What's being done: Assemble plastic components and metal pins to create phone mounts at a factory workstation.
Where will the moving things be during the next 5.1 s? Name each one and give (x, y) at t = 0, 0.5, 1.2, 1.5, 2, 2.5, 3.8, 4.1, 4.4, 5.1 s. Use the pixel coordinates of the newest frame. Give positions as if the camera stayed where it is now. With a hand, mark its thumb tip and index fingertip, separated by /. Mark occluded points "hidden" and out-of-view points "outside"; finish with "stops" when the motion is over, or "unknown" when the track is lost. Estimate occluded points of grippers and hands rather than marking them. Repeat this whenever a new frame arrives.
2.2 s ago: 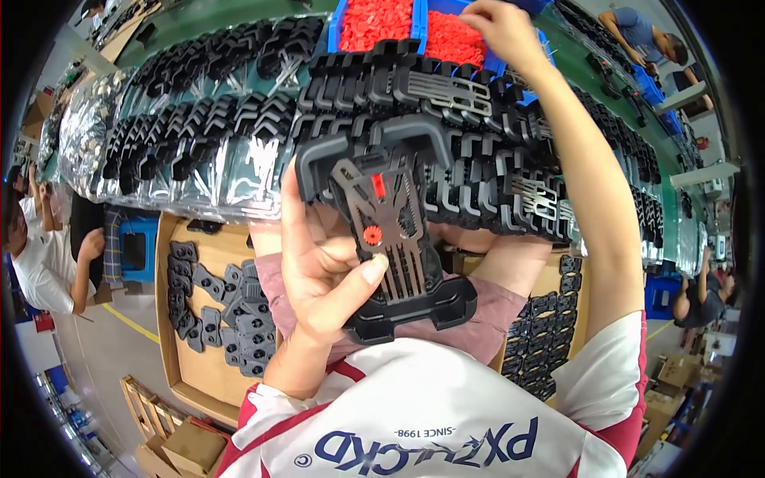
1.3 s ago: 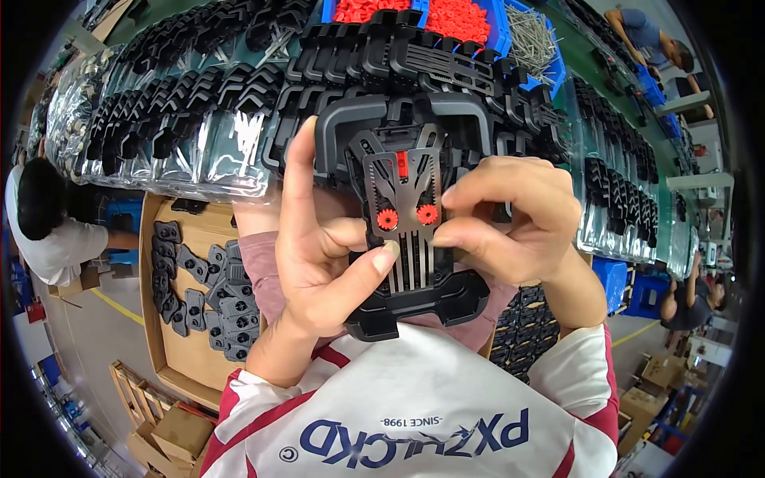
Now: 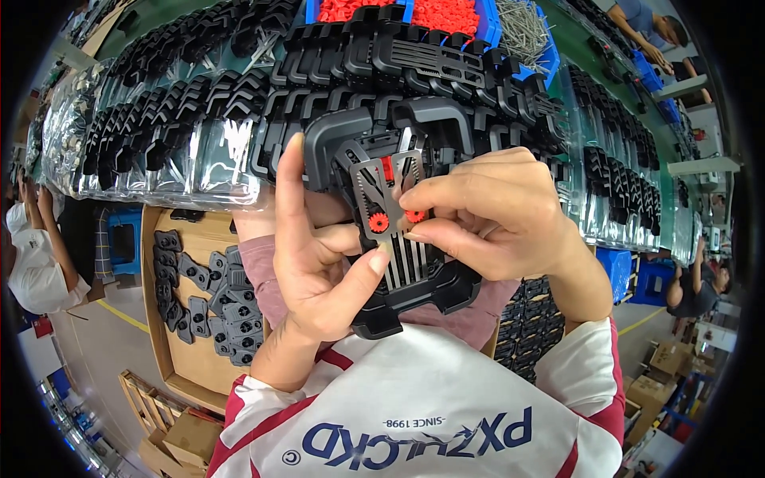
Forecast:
black phone mount with metal mechanism: (394, 213) (394, 217) (402, 236) (431, 246) (420, 205) (377, 207) (354, 229) (350, 228) (330, 216) (390, 179)
small red gear: (415, 214) (415, 217) (418, 239) (445, 253) (444, 209) (398, 204) (374, 223) (365, 223) (343, 210) (411, 166)
left hand: (380, 251)/(289, 147) (374, 262)/(292, 149) (379, 279)/(275, 169) (402, 311)/(317, 185) (396, 246)/(305, 131) (368, 236)/(258, 139) (340, 264)/(243, 175) (334, 258)/(246, 174) (317, 252)/(241, 166) (372, 213)/(282, 111)
right hand: (424, 223)/(421, 208) (420, 231)/(422, 209) (427, 245)/(455, 238) (451, 263)/(478, 254) (455, 205)/(468, 224) (475, 145)/(474, 145) (531, 19)/(532, 15) (534, 11)/(537, 13) outside (437, 226)/(446, 172)

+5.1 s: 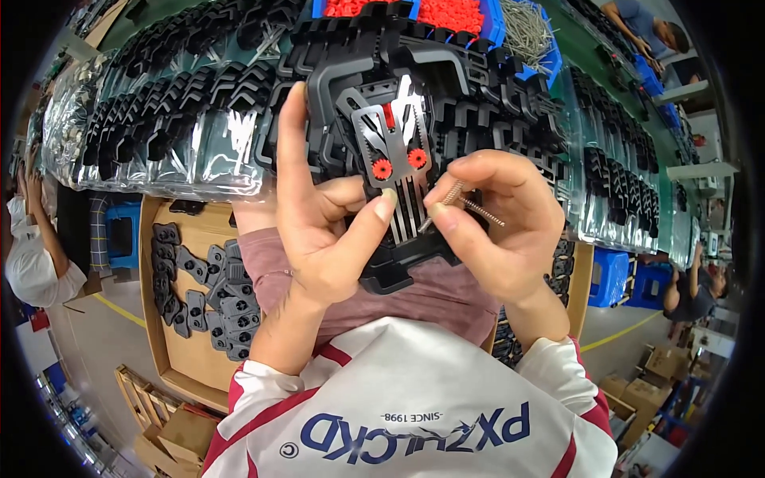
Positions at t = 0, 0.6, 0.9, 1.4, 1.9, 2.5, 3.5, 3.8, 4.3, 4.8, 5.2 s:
black phone mount with metal mechanism: (397, 170) (401, 163) (393, 160) (391, 163) (376, 162) (398, 168) stops
small red gear: (417, 158) (419, 152) (411, 149) (410, 152) (395, 147) (415, 161) (420, 153) stops
metal coil spring: (441, 206) (426, 201) (403, 194) (399, 213) (395, 233) hidden (423, 206) (414, 194) (408, 199) stops
metal coil spring: (482, 212) (470, 226) (459, 227) (474, 214) (491, 200) hidden (456, 229) (461, 229) (462, 233) (461, 197) (439, 197)
left hand: (378, 203)/(290, 100) (381, 204)/(298, 106) (375, 202)/(293, 111) (376, 204)/(296, 113) (368, 195)/(281, 103) (381, 204)/(313, 106) (385, 201)/(299, 97) (384, 203)/(301, 103) (382, 204)/(289, 105) (384, 197)/(288, 93) (379, 199)/(292, 90)
right hand: (442, 218)/(453, 163) (430, 216)/(434, 187) (420, 222)/(413, 208) unknown

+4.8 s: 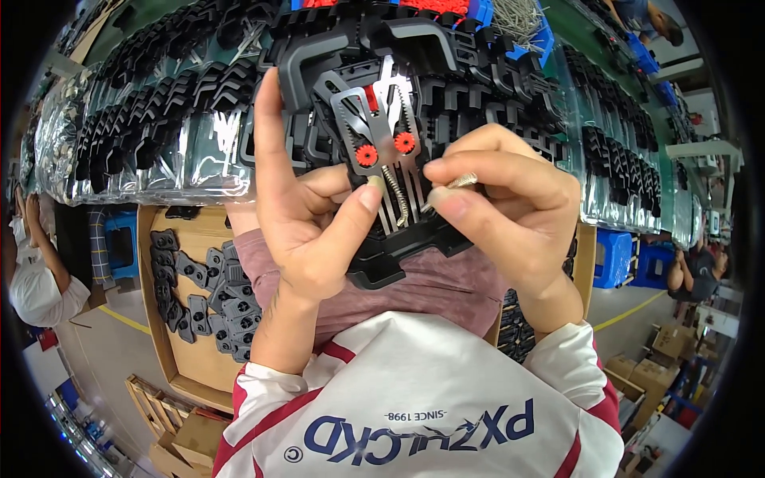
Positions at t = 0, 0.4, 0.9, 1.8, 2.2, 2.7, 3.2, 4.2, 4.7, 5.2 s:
black phone mount with metal mechanism: (384, 155) (385, 155) (385, 155) (511, 255) (546, 285) (492, 281) (476, 256) (440, 236) (412, 224) (361, 202)
small red gear: (404, 142) (404, 142) (405, 142) (520, 255) (551, 288) (500, 281) (486, 266) (446, 225) (417, 211) (365, 189)
metal coil spring: (454, 185) (430, 186) (410, 181) hidden hidden hidden hidden hidden hidden hidden
black plastic cover plate: hidden hidden hidden hidden hidden hidden (534, 245) (541, 259) (523, 248) (539, 273)
left hand: (372, 190)/(265, 89) (367, 193)/(268, 85) (371, 193)/(262, 93) (510, 262)/(491, 153) (530, 294)/(539, 204) (474, 290)/(473, 221) (462, 276)/(460, 217) (437, 255)/(445, 200) (414, 237)/(419, 195) (359, 207)/(348, 200)
right hand: (448, 210)/(438, 163) (427, 208)/(435, 143) (422, 214)/(412, 179) (539, 256)/(543, 246) (544, 231)/(549, 228) (523, 241)/(533, 224) (537, 251)/(545, 241) (520, 256)/(548, 246) (501, 244)/(534, 235) (512, 261)/(548, 252)

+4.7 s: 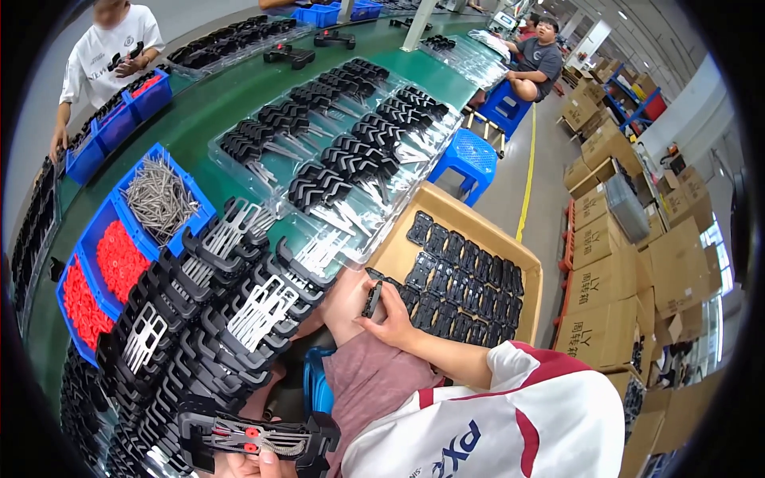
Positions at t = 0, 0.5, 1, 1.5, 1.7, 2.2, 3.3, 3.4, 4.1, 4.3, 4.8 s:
black phone mount with metal mechanism: (257, 440) (237, 443) (202, 444) (205, 450) (213, 455) (198, 426) (260, 429) (259, 430) (294, 347) (277, 322) (283, 366)
small red gear: (251, 431) (229, 435) (190, 437) (194, 442) (201, 449) (190, 411) hidden hidden hidden hidden hidden
black plastic cover plate: (373, 300) (398, 309) (367, 439) (288, 469) (291, 467) (274, 411) (312, 403) (313, 404) hidden hidden hidden
left hand: (266, 444)/(242, 422) (238, 447)/(232, 448) (213, 451)/(208, 445) (217, 455)/(209, 445) (217, 456)/(214, 448) (218, 432)/(206, 430) (248, 422)/(202, 399) (248, 423)/(203, 399) (287, 418)/(220, 401) (274, 416)/(204, 408) (253, 431)/(211, 416)
right hand: (357, 319)/(367, 284) (371, 329)/(385, 289) (345, 471)/(322, 431) (273, 473)/(241, 448) (268, 468)/(236, 439) (260, 435)/(217, 375) (261, 414)/(221, 369) (261, 413)/(220, 369) (293, 294)/(256, 278) (280, 224)/(243, 226) (303, 331)/(274, 305)

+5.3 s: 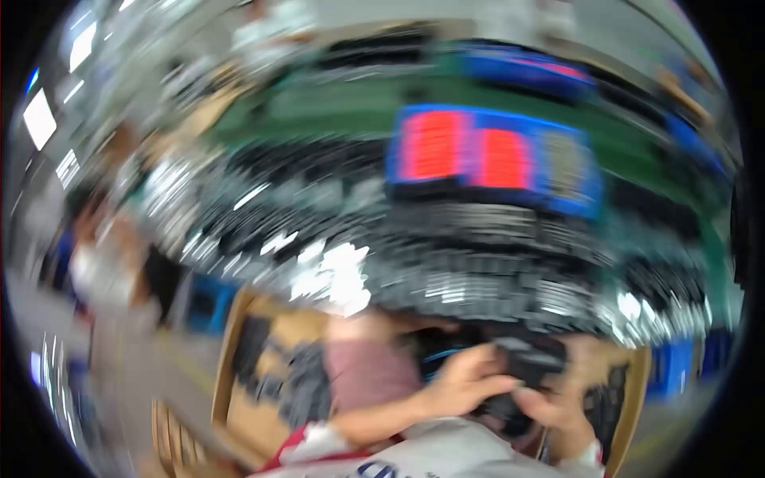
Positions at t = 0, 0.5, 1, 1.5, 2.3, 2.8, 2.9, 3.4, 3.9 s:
black phone mount with metal mechanism: (521, 376) (516, 368) (506, 391) (505, 398) (531, 416) (534, 429) (539, 429) (575, 358) (459, 395)
left hand: (506, 382)/(509, 365) (509, 362)/(510, 346) (522, 360)/(511, 340) (490, 368)/(497, 346) (486, 406)/(501, 380) (522, 410)/(532, 382) (527, 409)/(538, 384) (573, 389)/(591, 339) (486, 421)/(488, 379)
right hand: (521, 395)/(526, 366) (530, 374)/(543, 364) (527, 393)/(543, 383) (526, 399)/(542, 388) (541, 410)/(552, 404) (537, 423)/(548, 415) (541, 426)/(552, 417) (580, 387)/(611, 332) (484, 410)/(468, 317)

